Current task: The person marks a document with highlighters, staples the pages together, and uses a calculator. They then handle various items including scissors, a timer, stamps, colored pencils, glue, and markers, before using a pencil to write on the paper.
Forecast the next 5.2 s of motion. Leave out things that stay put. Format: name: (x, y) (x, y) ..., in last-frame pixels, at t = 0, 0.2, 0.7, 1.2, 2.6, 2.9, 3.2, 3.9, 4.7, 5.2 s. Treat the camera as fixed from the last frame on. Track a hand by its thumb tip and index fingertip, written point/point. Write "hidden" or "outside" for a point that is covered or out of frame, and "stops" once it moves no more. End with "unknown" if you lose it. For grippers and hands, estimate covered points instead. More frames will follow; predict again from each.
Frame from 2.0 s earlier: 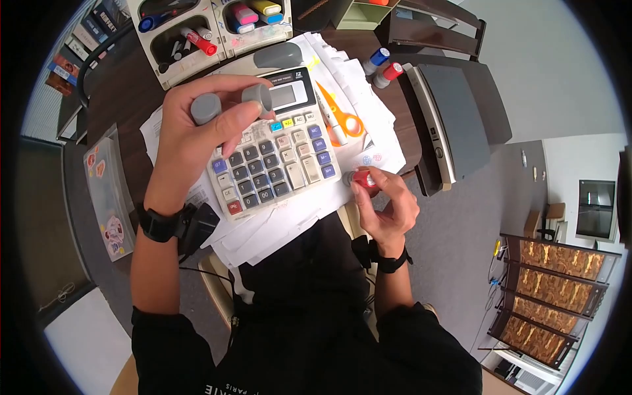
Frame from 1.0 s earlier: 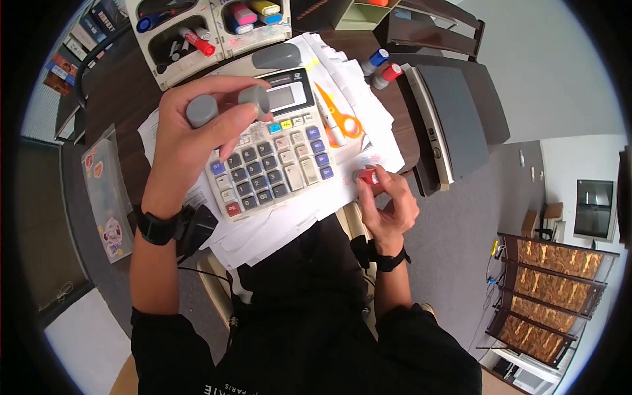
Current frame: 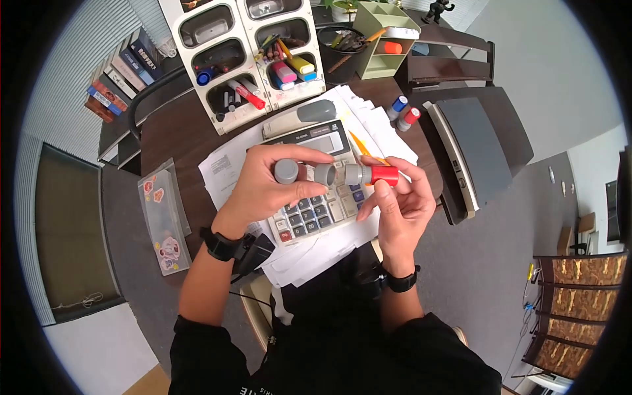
red stamp with grey base: (373, 175) (362, 178) (357, 186) (420, 139) stops
grey stamp cap: (324, 175) (327, 176) (331, 184) (412, 146) stops
blue stamp with grey cap: (287, 172) (289, 174) (296, 179) (296, 149) (333, 183) (342, 193) (442, 162) (431, 160) stops
left hand: (324, 193)/(328, 163) (326, 195)/(330, 165) (333, 201)/(336, 173) (316, 162)/(324, 128) (326, 188)/(327, 157) (331, 203)/(337, 178) (305, 160)/(311, 150) (241, 125)/(251, 119) (267, 164)/(255, 150) (281, 203)/(263, 143)
right hand: (375, 185)/(387, 157) (360, 189)/(370, 163) (356, 193)/(371, 168) (422, 147)/(426, 126) (343, 206)/(352, 177) (344, 208)/(350, 180) (436, 167)/(450, 150) (401, 186)/(405, 172) (375, 179)/(369, 166) (375, 180)/(371, 167)

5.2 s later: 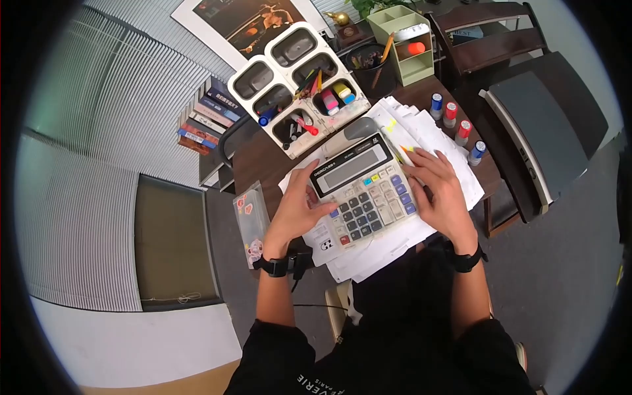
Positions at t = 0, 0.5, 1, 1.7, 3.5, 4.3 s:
left hand: (338, 209)/(319, 163) (331, 215)/(315, 162) (339, 236)/(334, 205) (355, 231)/(343, 194) (356, 250)/(355, 222) (304, 173)/(302, 151)

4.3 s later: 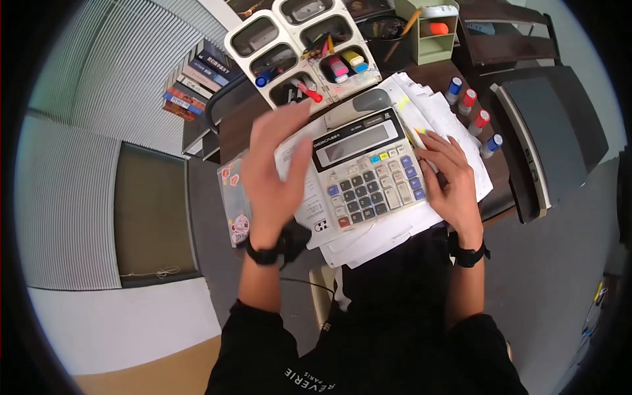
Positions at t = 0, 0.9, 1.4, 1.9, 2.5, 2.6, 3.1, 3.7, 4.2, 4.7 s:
white marker with blue tip: hidden (386, 150) (396, 151) (364, 126) (282, 93) (271, 96) (288, 100) (286, 103) stops
white marker cap with blue end: hidden (347, 134) (351, 141) (316, 130) (260, 113) (254, 119) (279, 115) (282, 119) stops
black marker pen: hidden hidden hidden hidden hidden hidden hidden (291, 88) (267, 96) (460, 178)
black marker cap: hidden hidden hidden hidden hidden hidden hidden hidden (255, 107) (431, 186)
left hand: (310, 142)/(311, 115) (350, 144)/(354, 124) (359, 150)/(359, 136) (322, 133)/(322, 121) (266, 109)/(261, 101) (261, 114)/(257, 107) (286, 115)/(282, 104) (302, 108)/(291, 103) (256, 122)/(250, 109) (422, 191)/(428, 173)
right hand: (428, 165)/(421, 152) (440, 163)/(447, 139) (428, 165)/(431, 142) (457, 151)/(460, 129) (428, 160)/(430, 143) (427, 161)/(430, 144) (444, 168)/(437, 147) (440, 165)/(437, 148) (444, 164)/(439, 148) (476, 170)/(454, 168)

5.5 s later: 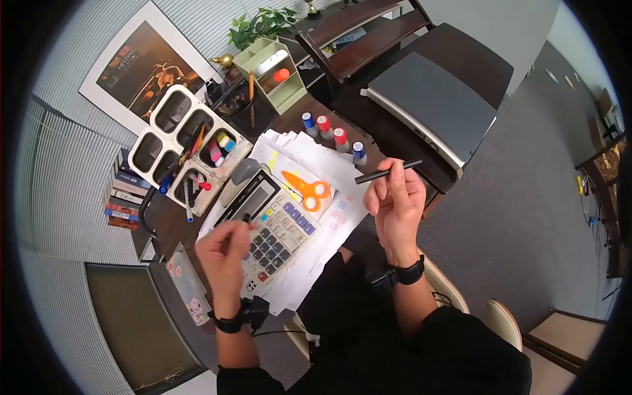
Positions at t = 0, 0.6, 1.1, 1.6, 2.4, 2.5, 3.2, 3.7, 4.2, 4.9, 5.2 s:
black marker pen: (388, 172) (375, 174) (330, 206) (302, 231) (287, 258) (297, 240) (337, 201) (292, 236) (292, 245) (312, 218) (306, 223)
black marker cap: (246, 218) (239, 222) (280, 242) (278, 241) (264, 253) (268, 253) (273, 238) (256, 235) (255, 240) (272, 243) (280, 242)
left hand: (245, 228)/(252, 228) (238, 230)/(241, 226) (283, 247)/(282, 238) (283, 246)/(280, 235) (284, 244)/(286, 227) (287, 246)/(286, 230) (277, 244)/(273, 229) (256, 240)/(249, 229) (256, 242)/(250, 226) (274, 252)/(268, 236) (283, 251)/(275, 234)
right hand: (403, 163)/(379, 167) (393, 162)/(382, 162) (342, 195)/(318, 205) (294, 238)/(294, 235) (293, 254)/(279, 245) (295, 243)/(289, 234) (339, 187)/(323, 201) (289, 251)/(297, 238) (294, 258)/(295, 242) (318, 212)/(312, 205) (309, 220)/(307, 211)

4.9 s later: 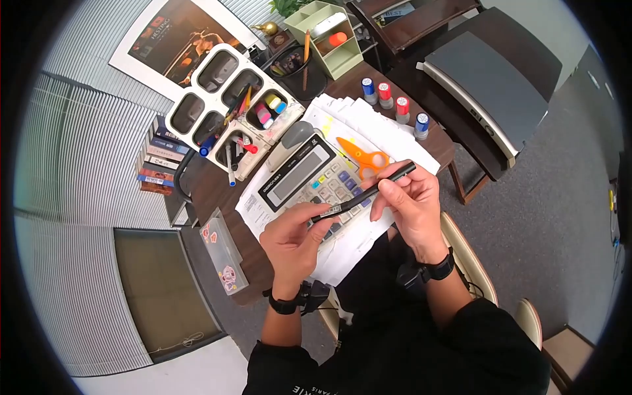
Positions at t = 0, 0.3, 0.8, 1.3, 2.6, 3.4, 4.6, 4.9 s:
white marker with blue tip: (229, 165) (229, 165) (229, 165) (229, 165) (225, 167) (311, 157) (351, 175) (425, 131)
white marker cap with blue end: (232, 180) (232, 180) (232, 180) (232, 180) hidden (287, 192) (295, 191) (266, 185)
black marker pen: (375, 189) (367, 194) (365, 193) (344, 183) hidden hidden hidden hidden
black marker cap: (327, 213) (336, 212) (338, 204) (320, 184) hidden hidden hidden hidden
left hand: (327, 222)/(323, 205) (337, 222)/(330, 203) (333, 216)/(329, 198) (254, 204)/(246, 193) (208, 177)/(213, 185) (277, 205)/(265, 210) (297, 193)/(299, 189) (258, 182)/(272, 188)
right hand: (384, 183)/(377, 174) (373, 191)/(371, 181) (377, 187)/(373, 180) (368, 186)/(363, 175) (235, 165)/(220, 152) (335, 172)/(319, 151) (320, 183)/(311, 179) (387, 141)/(370, 136)

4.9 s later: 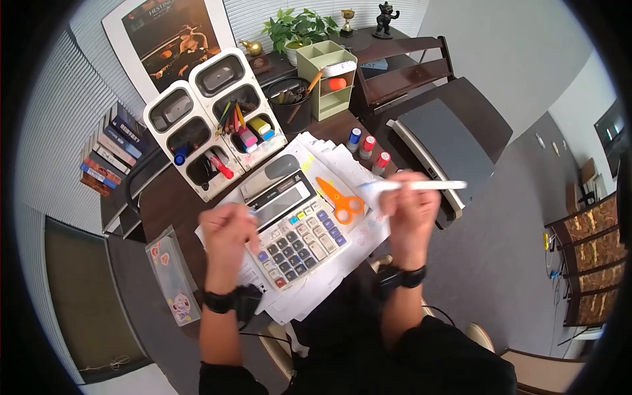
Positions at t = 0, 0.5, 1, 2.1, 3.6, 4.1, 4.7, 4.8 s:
white desktop calculator: (292, 230) (292, 230) (292, 230) (289, 231) (285, 242) stops
white marker with blue tip: (412, 186) (395, 194) (399, 193) (346, 211) (374, 209) (365, 215) (356, 212) (347, 200)
white marker cap with blue end: (251, 212) (263, 208) (246, 200) (228, 193) (305, 213) (311, 222) (310, 219) (300, 217)
left hand: (248, 208)/(259, 216) (254, 206)/(266, 200) (237, 202)/(248, 191) (233, 190)/(232, 190) (301, 216)/(302, 205) (307, 225)/(308, 214) (302, 222)/(304, 215) (295, 220)/(297, 212)
right hand: (392, 191)/(377, 184) (398, 187)/(372, 189) (385, 188)/(372, 182) (346, 210)/(327, 195) (368, 206)/(353, 204) (358, 214)/(344, 211) (342, 210)/(330, 208) (338, 199)/(332, 196)

